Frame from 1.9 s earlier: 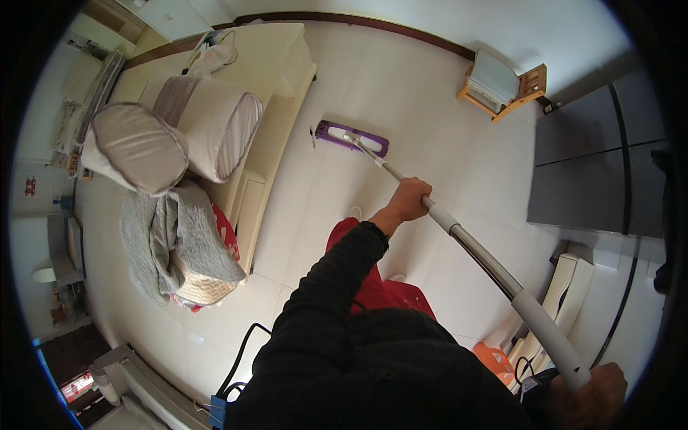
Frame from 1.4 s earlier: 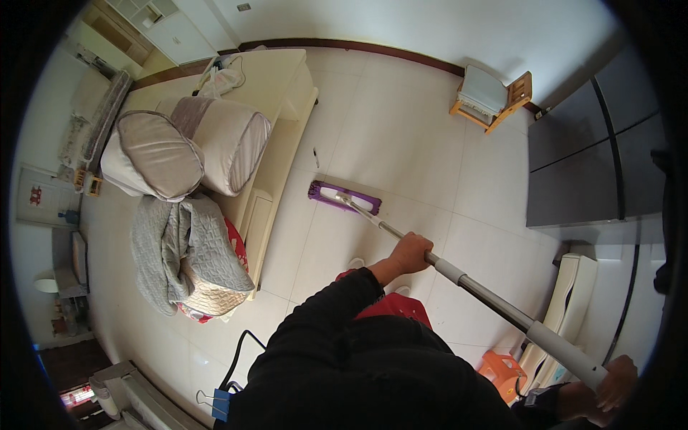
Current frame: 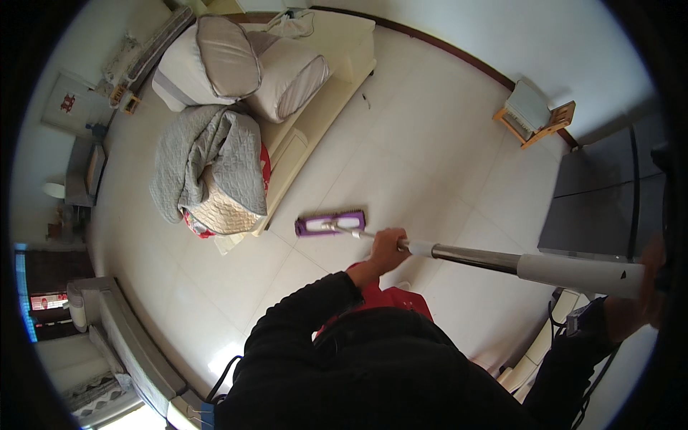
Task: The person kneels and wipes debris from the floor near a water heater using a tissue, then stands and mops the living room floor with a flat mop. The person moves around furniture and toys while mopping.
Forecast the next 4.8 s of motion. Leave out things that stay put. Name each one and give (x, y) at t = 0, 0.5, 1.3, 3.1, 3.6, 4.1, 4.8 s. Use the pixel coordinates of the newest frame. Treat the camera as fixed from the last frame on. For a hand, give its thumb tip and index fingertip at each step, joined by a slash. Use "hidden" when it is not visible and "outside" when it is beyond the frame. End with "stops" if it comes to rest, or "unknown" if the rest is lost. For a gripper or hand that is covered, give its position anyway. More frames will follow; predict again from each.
flat mop with purple head: (419, 248) (350, 216) (370, 148) (460, 267) (386, 366) (398, 342) (480, 345)
left hand: (409, 249)/(402, 244) (370, 214)/(358, 221) (379, 155)/(376, 155) (446, 248)/(444, 246) (386, 323)/(379, 320) (404, 297)/(395, 296) (465, 305)/(464, 302)

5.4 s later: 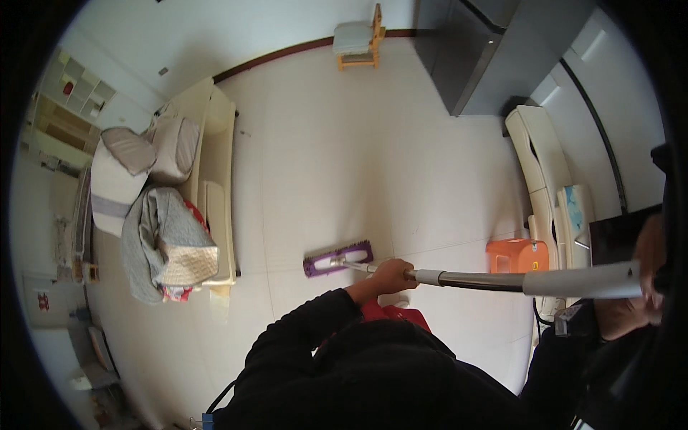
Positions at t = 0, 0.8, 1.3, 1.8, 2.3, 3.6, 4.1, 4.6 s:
flat mop with purple head: (428, 276) (386, 163) (438, 251) (432, 373) (435, 372) outside outside outside
left hand: (415, 283)/(407, 278) (387, 174)/(380, 172) (420, 237)/(421, 233) (415, 368)/(411, 360) (427, 319)/(416, 320) outside outside outside

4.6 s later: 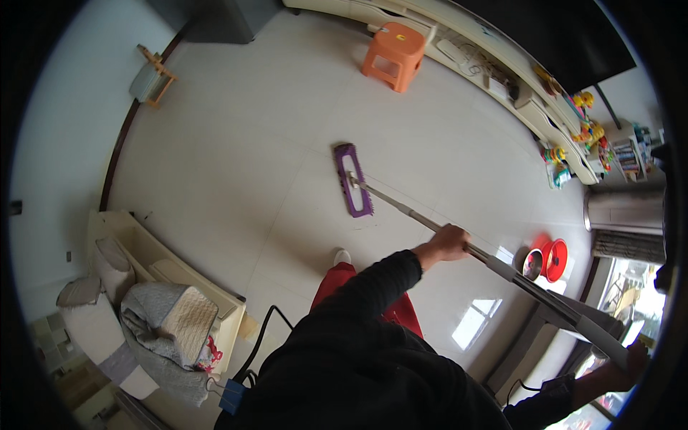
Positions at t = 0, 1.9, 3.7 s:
flat mop with purple head: (489, 260) (467, 350) (368, 379)
left hand: (464, 252)/(459, 248) (446, 343)/(444, 340) (348, 377)/(347, 384)

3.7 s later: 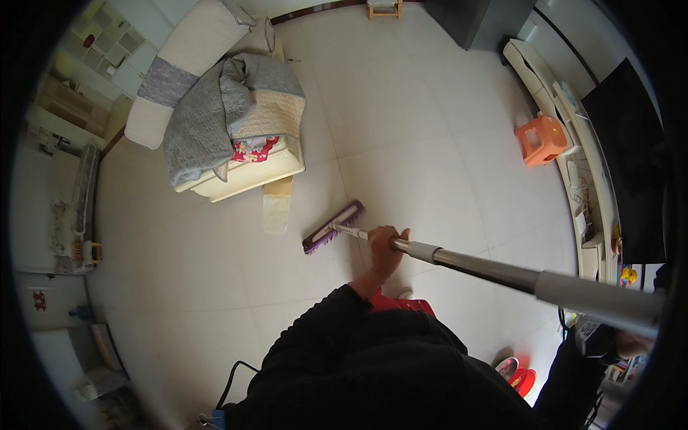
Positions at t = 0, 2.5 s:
flat mop with purple head: (421, 250) (417, 357)
left hand: (407, 233)/(395, 243) (407, 309)/(401, 308)

